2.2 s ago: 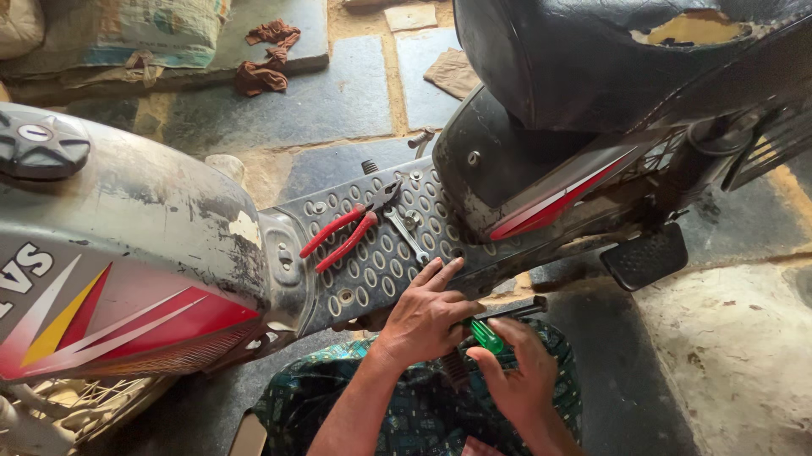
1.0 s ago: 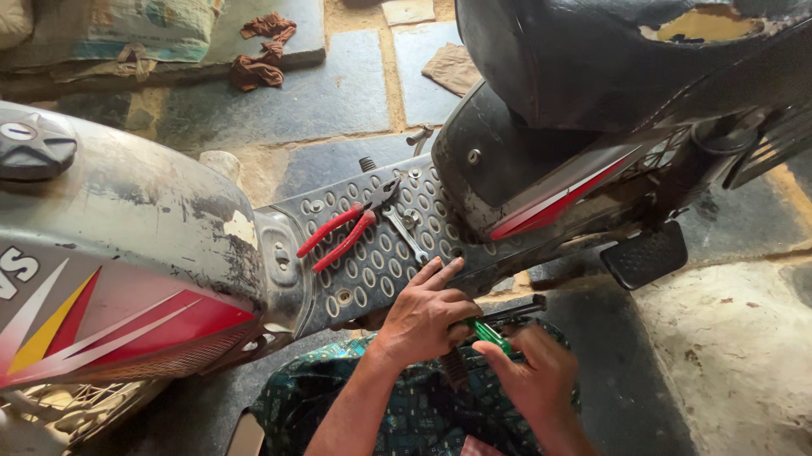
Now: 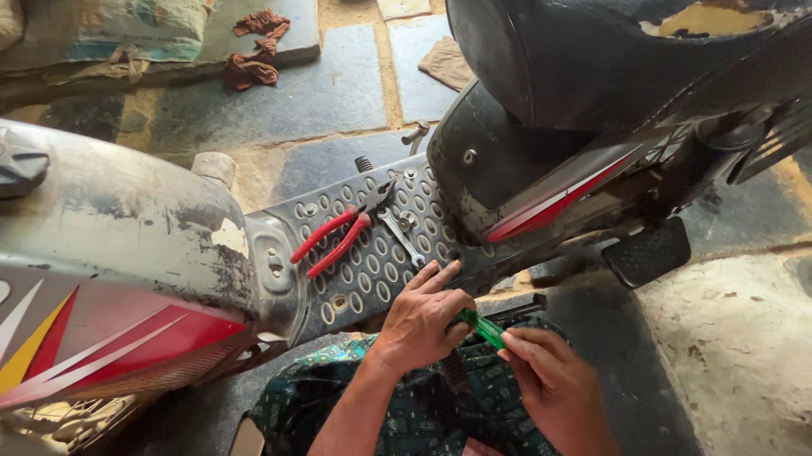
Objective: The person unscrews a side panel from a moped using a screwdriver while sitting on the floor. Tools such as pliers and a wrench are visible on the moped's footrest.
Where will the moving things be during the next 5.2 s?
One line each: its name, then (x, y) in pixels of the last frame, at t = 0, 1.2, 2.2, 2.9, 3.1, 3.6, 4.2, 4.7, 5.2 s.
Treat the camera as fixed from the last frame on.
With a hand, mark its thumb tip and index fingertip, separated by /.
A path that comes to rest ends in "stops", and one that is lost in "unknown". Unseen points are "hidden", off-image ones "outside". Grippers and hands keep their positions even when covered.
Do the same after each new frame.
left hand: (465, 325)/(467, 308) (464, 329)/(472, 312) (463, 333)/(474, 308) (462, 323)/(474, 305) (461, 321)/(472, 303) (458, 323)/(475, 301) (457, 325)/(462, 309) (460, 317)/(474, 298) (477, 331)/(462, 288)
right hand: (506, 355)/(505, 334) (497, 355)/(515, 340) (491, 336)/(514, 352) (482, 353)/(502, 317) (502, 353)/(498, 322) (491, 341)/(505, 325) (475, 336)/(505, 361) (495, 350)/(498, 320) (485, 330)/(502, 323)

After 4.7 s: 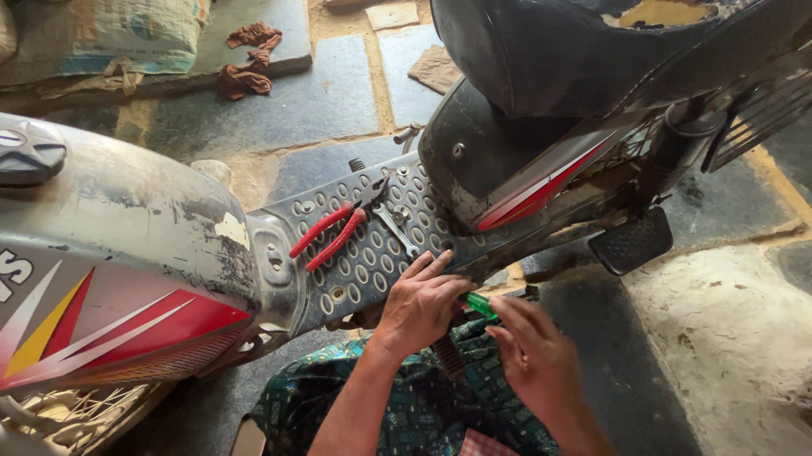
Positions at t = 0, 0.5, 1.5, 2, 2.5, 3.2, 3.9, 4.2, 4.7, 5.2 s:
left hand: (457, 303)/(471, 283) (474, 315)/(458, 274) (455, 299)/(469, 281) (455, 310)/(462, 283) (451, 311)/(469, 288) (452, 313)/(463, 287) (453, 309)/(460, 292) (463, 312)/(469, 289) (460, 312)/(468, 289) (456, 310)/(466, 288)
right hand: (492, 330)/(494, 300) (481, 312)/(498, 304) (589, 362)/(616, 308) (465, 323)/(474, 301) (473, 331)/(468, 303) (483, 327)/(484, 302) (477, 325)/(491, 308) (486, 333)/(486, 307) stops

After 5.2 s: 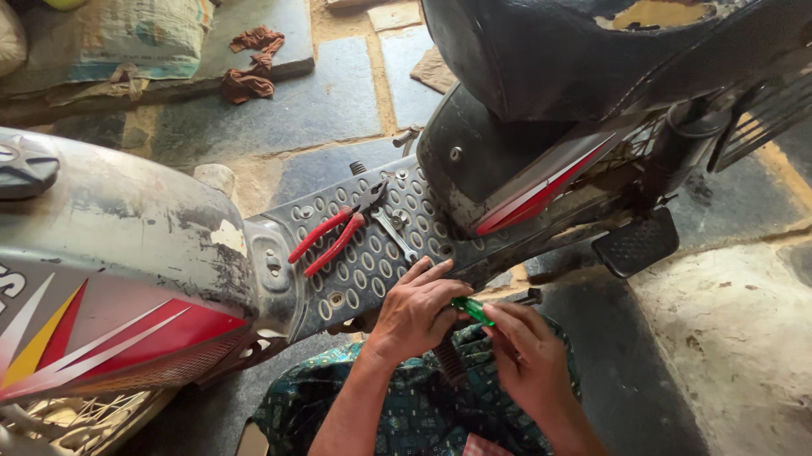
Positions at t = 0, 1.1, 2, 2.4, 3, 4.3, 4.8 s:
green-handled screwdriver: (466, 305) (464, 304) (464, 306) (460, 305) (449, 300) (464, 305) (461, 303)
right hand: (487, 331)/(488, 307) (479, 324)/(489, 303) (475, 327)/(481, 298) (477, 329)/(466, 302) (468, 329)/(461, 305) (470, 324)/(487, 303) (468, 324)/(487, 308)

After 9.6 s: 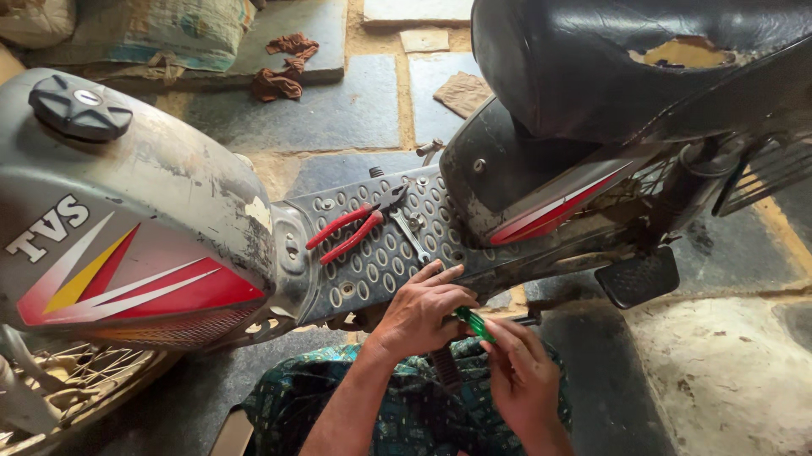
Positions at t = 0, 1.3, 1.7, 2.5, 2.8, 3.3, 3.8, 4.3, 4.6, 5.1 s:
green-handled screwdriver: (469, 318) (476, 324) (467, 322) (462, 339) (459, 329) (459, 333) (463, 330) (465, 341) (470, 331) (478, 329)
left hand: (465, 325)/(469, 305) (466, 346)/(467, 319) (449, 321)/(478, 319) (451, 321)/(467, 333) (440, 313)/(463, 306) (446, 310)/(458, 323) (451, 336)/(447, 316) (467, 350)/(470, 324) (466, 336)/(476, 310) (474, 334)/(479, 312)
right hand: (485, 344)/(489, 322) (479, 348)/(499, 332) (472, 351)/(493, 340) (473, 375)/(474, 355) (469, 364)/(478, 348) (461, 370)/(465, 340) (454, 366)/(481, 349) (455, 372)/(482, 345) (482, 363)/(479, 336) (483, 353)/(498, 334)

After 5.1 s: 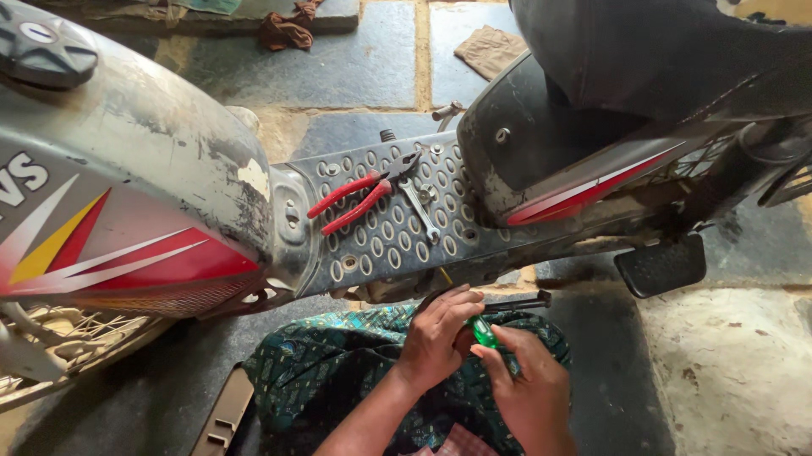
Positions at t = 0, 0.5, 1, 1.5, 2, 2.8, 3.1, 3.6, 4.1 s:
green-handled screwdriver: (475, 323) (479, 321) (475, 328) (482, 339) (485, 336) (483, 330) (483, 331) (484, 325) (483, 332)
left hand: (470, 327)/(476, 305) (469, 326)/(486, 298) (475, 339)/(482, 317) (470, 343)/(485, 323) (477, 344)/(491, 317) (480, 336)/(488, 318) (480, 336)/(487, 317) (484, 341)/(479, 320) (482, 335)/(494, 318)
right hand: (478, 349)/(496, 329) (479, 340)/(499, 332) (480, 340)/(505, 367) (486, 364)/(501, 333) (490, 355)/(501, 335) (497, 341)/(503, 333) (492, 360)/(497, 333) (488, 347)/(504, 336) (486, 337)/(512, 363)

